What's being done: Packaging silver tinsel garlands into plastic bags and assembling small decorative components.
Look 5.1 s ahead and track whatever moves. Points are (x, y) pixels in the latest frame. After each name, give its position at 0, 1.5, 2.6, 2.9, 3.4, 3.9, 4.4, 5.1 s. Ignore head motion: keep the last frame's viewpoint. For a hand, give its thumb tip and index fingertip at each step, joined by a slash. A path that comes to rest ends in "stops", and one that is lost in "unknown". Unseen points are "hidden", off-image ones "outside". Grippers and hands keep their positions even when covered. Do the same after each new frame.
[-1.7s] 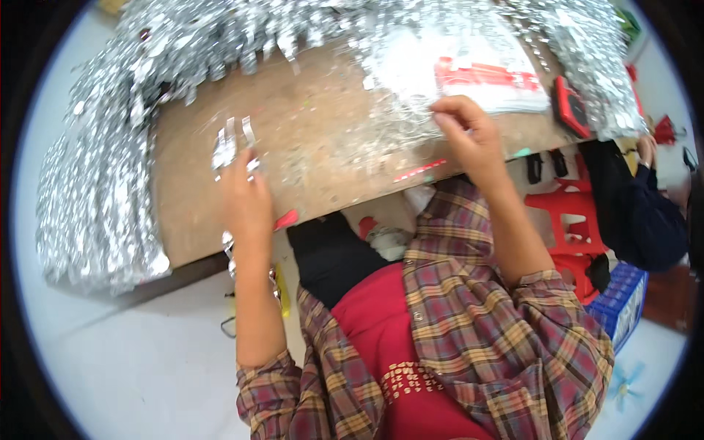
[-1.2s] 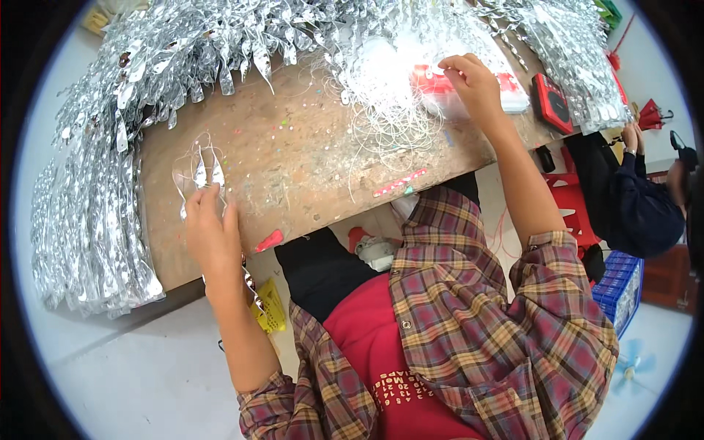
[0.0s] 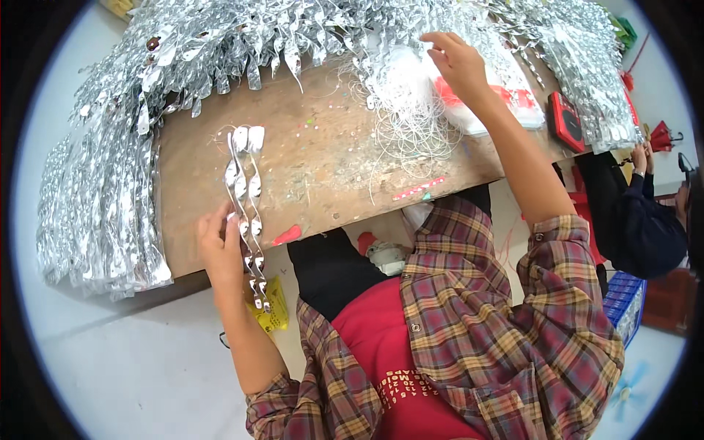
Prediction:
twisted silver strip: (239, 211) (239, 227) stops
twisted silver strip: hidden (315, 225) (358, 214) (357, 215) (341, 232) (325, 250) (308, 269) (354, 269)
thin white string: hidden hidden (380, 180) (379, 179) (378, 196) (378, 190) (393, 174) (390, 223)
left hand: (231, 221)/(225, 204) (323, 202)/(320, 177) (367, 223)/(360, 193) (367, 224)/(359, 194) (371, 221)/(368, 195) (364, 185)/(368, 180) (372, 206)/(370, 171) (359, 272)/(361, 251)
right hand: (433, 51)/(424, 41) (385, 198)/(374, 192) (399, 182)/(402, 165) (400, 180)/(402, 164) (393, 190)/(386, 181) (391, 180)/(386, 179) (410, 143)/(406, 144) (416, 167)/(413, 172)

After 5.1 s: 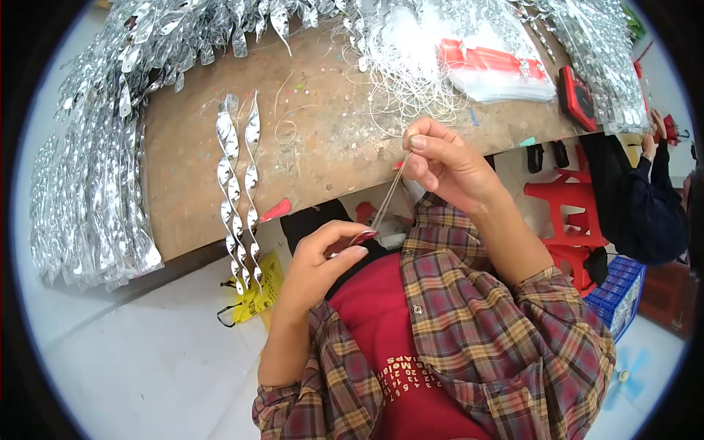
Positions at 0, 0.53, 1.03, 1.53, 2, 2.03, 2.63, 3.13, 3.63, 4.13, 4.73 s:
twisted silver strip: (350, 244) (326, 248) (302, 252) (300, 247) (298, 245) (298, 245) (300, 247) (302, 249) (302, 247) (299, 250) (296, 258)
thin white string: (389, 194) (382, 183) (379, 181) (374, 179) (371, 174) (371, 174) (377, 180) (376, 178) (379, 184) (373, 185) (385, 196)
left hand: (356, 247)/(357, 224) (369, 194)/(373, 190) (366, 195)/(367, 190) (368, 192)/(369, 180) (360, 183)/(364, 177) (360, 183)/(364, 177) (368, 191)/(370, 185) (370, 189)/(374, 183) (373, 193)/(374, 188) (365, 191)/(368, 186) (366, 199)/(373, 195)
right hand: (419, 132)/(416, 138) (400, 160)/(395, 161) (412, 164)/(404, 146) (386, 179)/(384, 177) (381, 180)/(380, 179) (381, 181)/(381, 179) (387, 173)/(381, 168) (387, 178)/(380, 170) (386, 184)/(383, 178) (384, 189)/(380, 180) (391, 190)/(381, 181)

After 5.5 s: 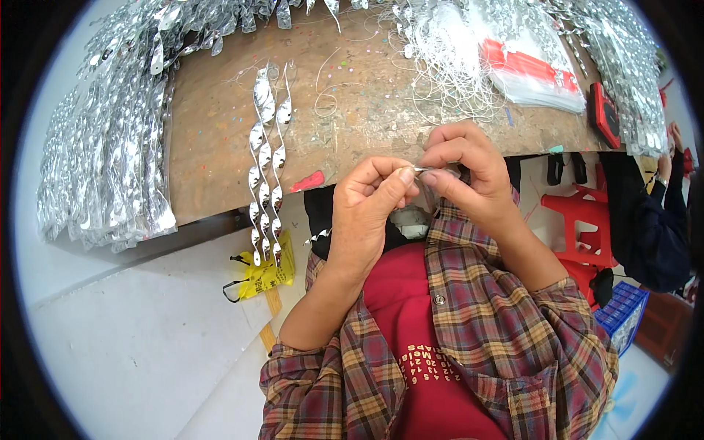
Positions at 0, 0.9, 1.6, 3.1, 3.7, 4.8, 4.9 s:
twisted silver strip: (329, 231) (340, 222) (337, 223) (334, 228) (333, 224) (255, 165) (253, 167)
thin white string: (420, 169) (424, 170) (418, 172) (433, 166) (432, 154) hidden hidden
left hand: (405, 173)/(410, 168) (415, 175)/(419, 175) (411, 176)/(410, 172) (418, 177)/(419, 172) (407, 185)/(416, 167) (292, 133)/(284, 102) (287, 132)/(279, 102)
right hand: (434, 175)/(430, 163) (433, 170)/(432, 164) (428, 173)/(429, 165) (452, 147)/(446, 147) (485, 102)/(477, 102) (467, 131)/(455, 125) (466, 134)/(454, 127)

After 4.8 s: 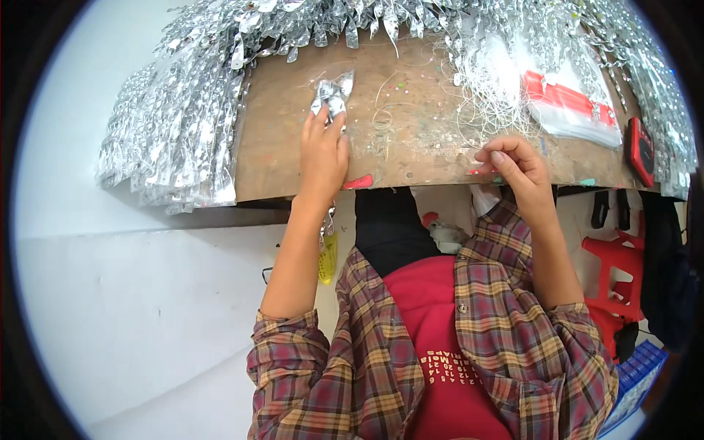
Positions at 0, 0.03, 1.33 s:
twisted silver strip: (317, 163) (315, 164) (303, 173)
left hand: (352, 140)/(348, 113) (348, 138)/(344, 112) (364, 276)/(371, 272)
right hand: (499, 155)/(489, 149) (497, 157)/(487, 151) (471, 224)/(466, 223)

